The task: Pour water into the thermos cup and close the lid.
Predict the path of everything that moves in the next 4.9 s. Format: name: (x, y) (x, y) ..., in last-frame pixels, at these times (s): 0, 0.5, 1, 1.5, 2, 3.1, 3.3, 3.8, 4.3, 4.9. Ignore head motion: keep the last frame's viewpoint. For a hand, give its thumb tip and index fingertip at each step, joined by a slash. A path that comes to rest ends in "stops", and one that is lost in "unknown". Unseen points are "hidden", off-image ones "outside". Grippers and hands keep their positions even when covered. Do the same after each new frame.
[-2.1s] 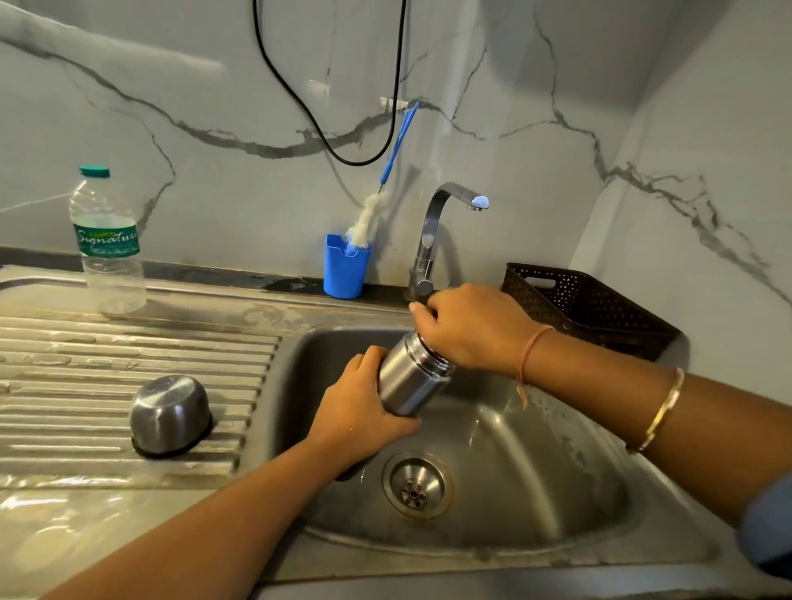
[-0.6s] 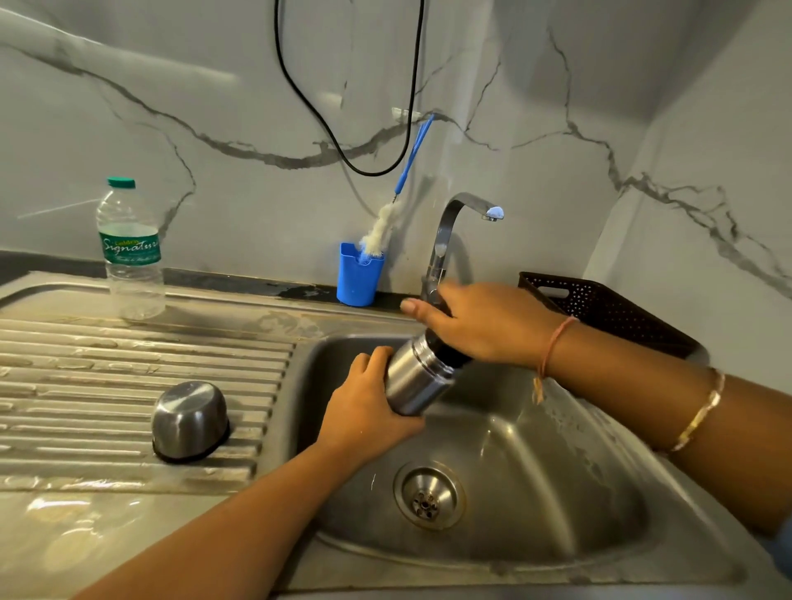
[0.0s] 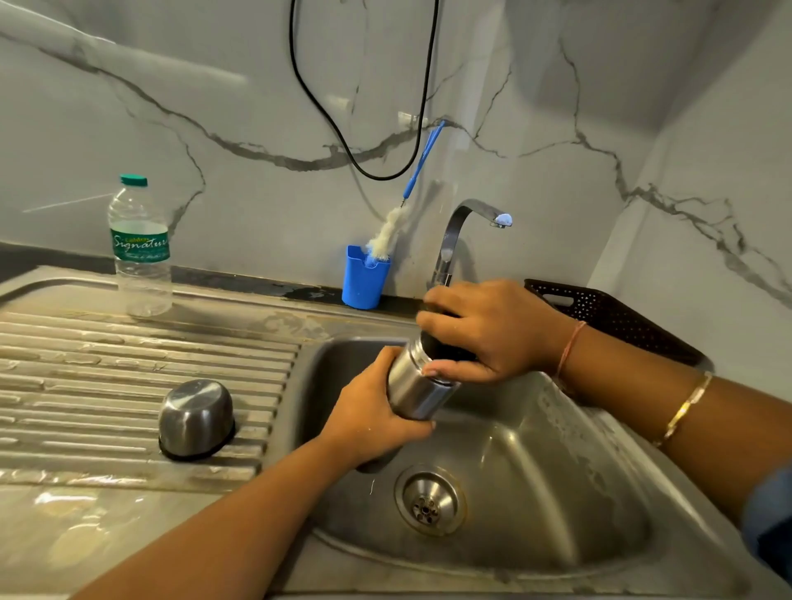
stainless steel thermos body: (411, 398) (415, 400) (413, 403) (413, 403) (411, 398) (414, 438) (414, 435) (416, 437) (425, 438) (414, 434)
black thermos stopper: (445, 346) (444, 344) (442, 340) (441, 337) (440, 333) (424, 338) (437, 336) (440, 330) hidden hidden
steel cup-shaped thermos lid: (196, 418) (196, 418) (196, 418) (196, 418) (196, 418) (196, 418) (196, 418) (290, 339) (432, 334) (438, 328)
left hand: (438, 425)/(421, 365) (444, 429)/(427, 369) (441, 432)/(422, 370) (442, 432)/(425, 369) (436, 427)/(413, 366) (371, 418)/(350, 348) (275, 406)/(244, 360) (320, 333)/(275, 313) (455, 337)/(443, 300) (444, 335)/(421, 282)
right hand: (418, 355)/(427, 328) (400, 345)/(424, 327) (400, 323)/(425, 326) (408, 353)/(424, 347) (407, 319)/(427, 328) (392, 383)/(424, 371) (400, 377)/(431, 370) (400, 372)/(429, 367) (393, 382)/(420, 360) (393, 378)/(416, 355)

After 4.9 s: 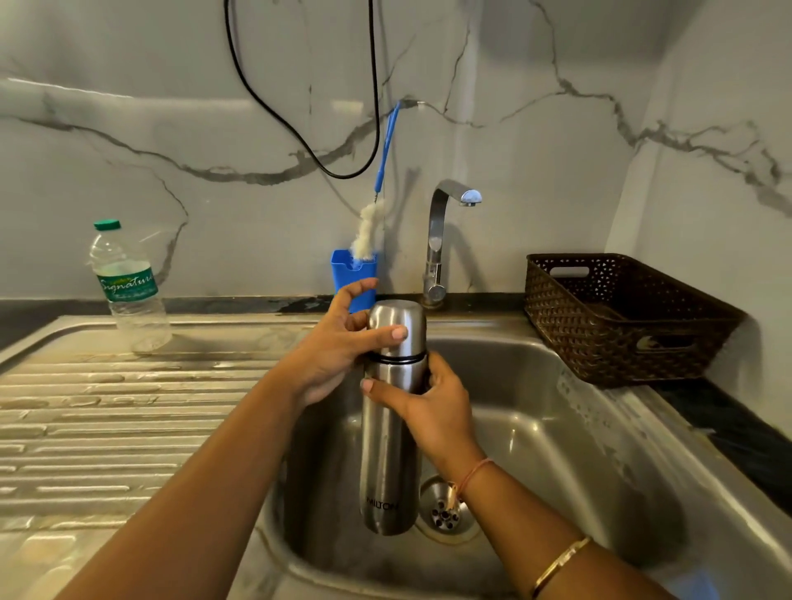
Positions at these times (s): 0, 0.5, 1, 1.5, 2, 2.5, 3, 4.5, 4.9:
stainless steel thermos body: (391, 445) (401, 445) (381, 460) (384, 456) (408, 446) (396, 460) (386, 468) (378, 346) (378, 346)
steel cup-shaped thermos lid: (397, 329) (398, 330) (368, 338) (384, 335) (414, 332) (392, 338) (378, 338) (272, 287) (277, 270)
left hand: (404, 336)/(384, 280) (429, 358)/(418, 291) (390, 368)/(387, 291) (422, 354)/(395, 297) (384, 356)/(385, 295) (436, 350)/(392, 295) (404, 369)/(400, 297) (296, 259)/(272, 259) (310, 245)/(276, 235)
right hand: (360, 388)/(389, 359) (364, 381)/(401, 357) (344, 407)/(366, 366) (356, 404)/(377, 357) (375, 381)/(408, 358) (358, 398)/(389, 361) (367, 415)/(370, 350) (454, 337)/(435, 351) (445, 356)/(418, 375)

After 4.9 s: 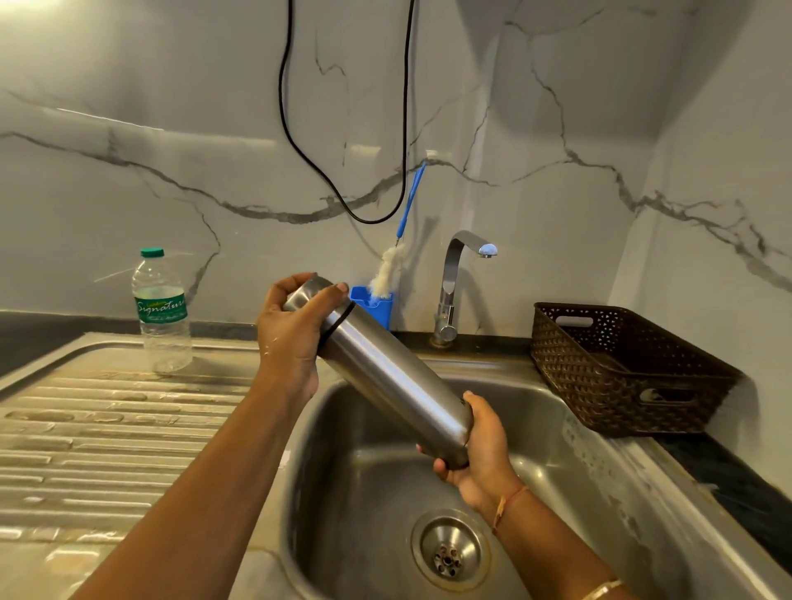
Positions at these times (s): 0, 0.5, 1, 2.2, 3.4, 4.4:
stainless steel thermos body: (398, 382) (403, 389) (418, 379) (321, 367) (290, 294) (280, 309)
steel cup-shaped thermos lid: (318, 307) (337, 300) (365, 285) (284, 277) (293, 187) (297, 225)
left hand: (346, 285)/(316, 275) (369, 282)/(333, 263) (451, 391)/(412, 343) (350, 339)/(312, 336) (323, 378)/(255, 302) (286, 385)/(251, 352)
right hand: (458, 396)/(432, 412) (448, 417)/(416, 428) (455, 414)/(419, 427) (303, 416)/(355, 331) (275, 274)/(294, 270) (275, 275)/(286, 278)

